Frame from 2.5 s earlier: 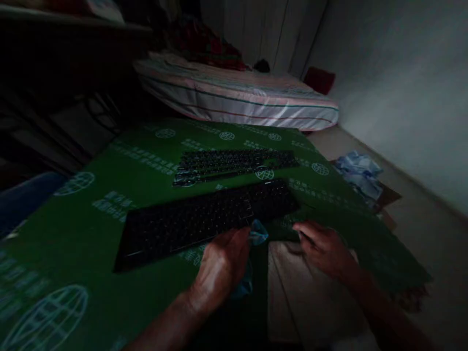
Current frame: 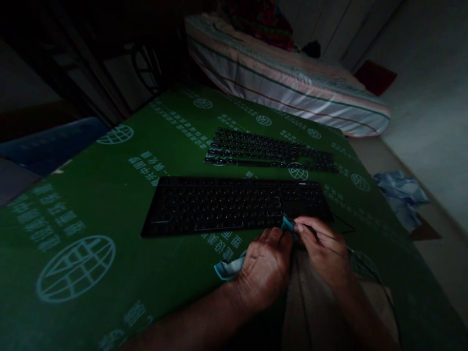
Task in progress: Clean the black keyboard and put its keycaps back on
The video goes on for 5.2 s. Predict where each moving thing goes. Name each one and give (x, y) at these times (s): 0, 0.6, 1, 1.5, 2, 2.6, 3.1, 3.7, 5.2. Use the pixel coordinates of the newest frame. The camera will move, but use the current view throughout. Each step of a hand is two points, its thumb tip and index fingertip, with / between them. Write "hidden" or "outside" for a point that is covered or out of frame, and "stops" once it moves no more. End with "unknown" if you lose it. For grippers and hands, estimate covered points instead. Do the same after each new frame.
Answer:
metal wire keycap puller tool: (317, 235) (319, 234) (326, 232) (325, 231) (316, 222) (312, 223) (312, 223) (313, 222) (301, 217)
left hand: (282, 255)/(292, 244) (284, 257)/(293, 250) (284, 262)/(294, 255) (286, 263)/(296, 255) (284, 261)/(294, 249) (283, 256)/(291, 246) (285, 257)/(292, 245) (287, 259)/(295, 250) (283, 255)/(289, 249)
right hand: (302, 228)/(293, 225) (300, 228)/(293, 229) (304, 228)/(298, 227) (301, 229)/(295, 229) (293, 225)/(287, 225) (293, 222)/(287, 222) (290, 223)/(285, 223) (292, 224)/(286, 226) (283, 220)/(276, 220)

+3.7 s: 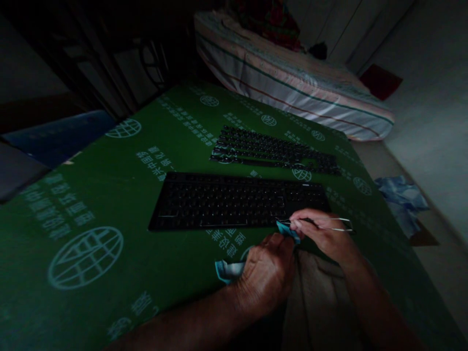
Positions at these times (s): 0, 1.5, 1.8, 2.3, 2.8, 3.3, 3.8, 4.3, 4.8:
teal and white cleaning cloth: (285, 231) (279, 228) (279, 229) (278, 227) (277, 227) (280, 231) (280, 232) (265, 229) (266, 230)
metal wire keycap puller tool: (316, 222) (305, 217) (303, 218) (304, 215) (300, 210) (303, 214) (306, 216) (292, 218) (290, 220)
left hand: (289, 257)/(297, 249) (285, 253)/(291, 247) (286, 255)/(292, 247) (284, 251)/(289, 246) (285, 250)/(288, 244) (289, 258)/(295, 244) (289, 260)/(294, 246) (280, 257)/(280, 247) (276, 264)/(277, 253)
right hand: (296, 223)/(289, 225) (287, 219)/(280, 219) (285, 220)/(278, 222) (285, 216)/(279, 217) (283, 214)/(276, 216) (286, 219)/(279, 222) (286, 221)/(280, 222) (275, 220)/(267, 224) (271, 220)/(264, 225)

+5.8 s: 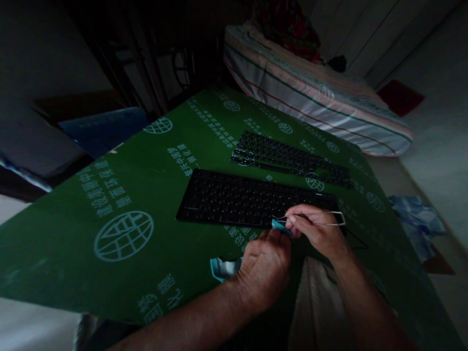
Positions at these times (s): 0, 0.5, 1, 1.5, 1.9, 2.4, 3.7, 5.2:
teal and white cleaning cloth: (279, 228) (277, 227) (273, 227) (273, 229) (275, 229) (271, 233) (259, 237) (259, 234)
metal wire keycap puller tool: (309, 217) (303, 219) (293, 212) (292, 214) (308, 213) (298, 216) (300, 215) (293, 228)
left hand: (276, 255)/(286, 245) (276, 258)/(285, 240) (272, 258)/(280, 247) (273, 264)/(283, 250) (264, 260)/(276, 248) (252, 258)/(266, 244) (249, 249)/(258, 234) (250, 251)/(263, 238)
right hand: (289, 218)/(284, 220) (285, 220)/(278, 223) (277, 217)/(271, 221) (276, 219)/(269, 224) (286, 216)/(280, 217) (280, 221)/(274, 220) (279, 215)/(278, 218) (273, 225)/(269, 226)

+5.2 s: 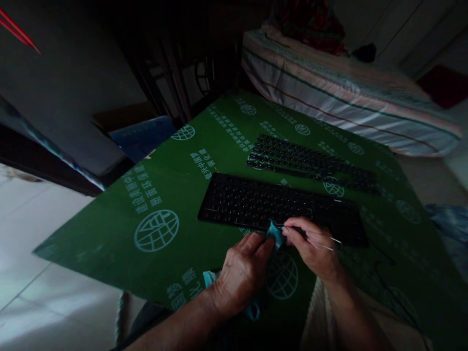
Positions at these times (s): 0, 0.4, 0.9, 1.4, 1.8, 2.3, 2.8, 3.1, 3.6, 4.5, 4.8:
teal and white cleaning cloth: (273, 237) (276, 236) (278, 235) (275, 234) (274, 234) (276, 234) (279, 238) (279, 239) (280, 238) (282, 243) (283, 243)
metal wire keycap puller tool: (308, 234) (310, 236) (311, 232) (305, 228) (300, 223) (307, 221) (315, 224) (310, 224) (311, 225) (319, 228) (319, 229)
left hand: (264, 252)/(277, 241) (269, 253)/(281, 247) (270, 254)/(282, 253) (271, 253)/(284, 249) (272, 252)/(284, 250) (269, 252)/(280, 251) (268, 251)/(277, 242) (268, 251)/(273, 229) (268, 243)/(276, 236) (273, 239)/(278, 240) (275, 241)/(281, 241)
right hand: (287, 229)/(283, 229) (288, 231)/(283, 232) (287, 229)/(284, 232) (283, 226)/(281, 228) (281, 223)/(279, 225) (284, 222)/(283, 222) (291, 226)/(291, 226) (288, 225)/(287, 226) (289, 225)/(288, 226) (294, 227)/(293, 229) (295, 225)/(293, 228)

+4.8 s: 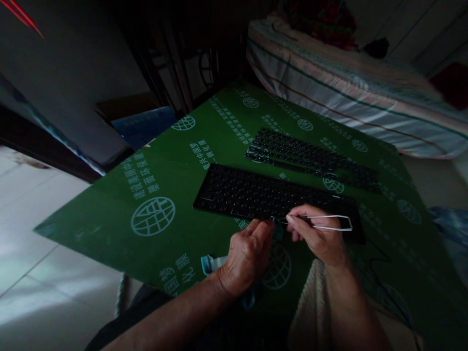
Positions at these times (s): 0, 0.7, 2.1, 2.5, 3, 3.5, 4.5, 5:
teal and white cleaning cloth: (276, 235) (269, 224) (261, 221) (261, 222) (262, 221) (263, 224) (256, 228) (253, 230)
metal wire keycap puller tool: (313, 222) (301, 223) (288, 211) (288, 212) (288, 213) (290, 216) (269, 204) (274, 206)
left hand: (268, 233)/(274, 233) (264, 235)/(271, 240) (260, 235)/(268, 234) (259, 237)/(267, 237) (258, 235)/(265, 234) (259, 240)/(266, 240) (251, 232)/(258, 234) (246, 230)/(257, 230)
right hand: (288, 218)/(287, 221) (280, 218)/(277, 220) (268, 213)/(267, 213) (267, 215)/(266, 215) (266, 212)/(265, 212) (267, 215)/(266, 217) (248, 208)/(248, 212) (253, 208)/(252, 210)

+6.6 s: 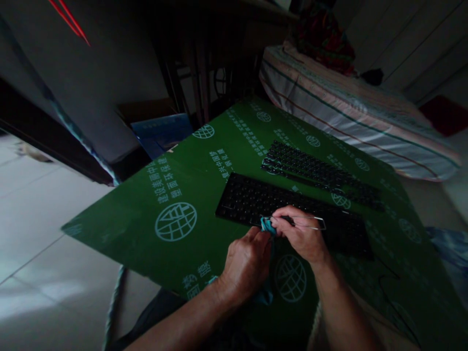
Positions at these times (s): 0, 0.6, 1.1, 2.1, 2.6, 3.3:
teal and white cleaning cloth: (269, 234) (264, 231) (266, 232) (261, 230) stops
metal wire keycap puller tool: (295, 221) (284, 212) (274, 200) (280, 206) (280, 208) (279, 212)
right hand: (272, 219)/(271, 221) (264, 214)/(263, 216) (256, 212)/(257, 215) stops

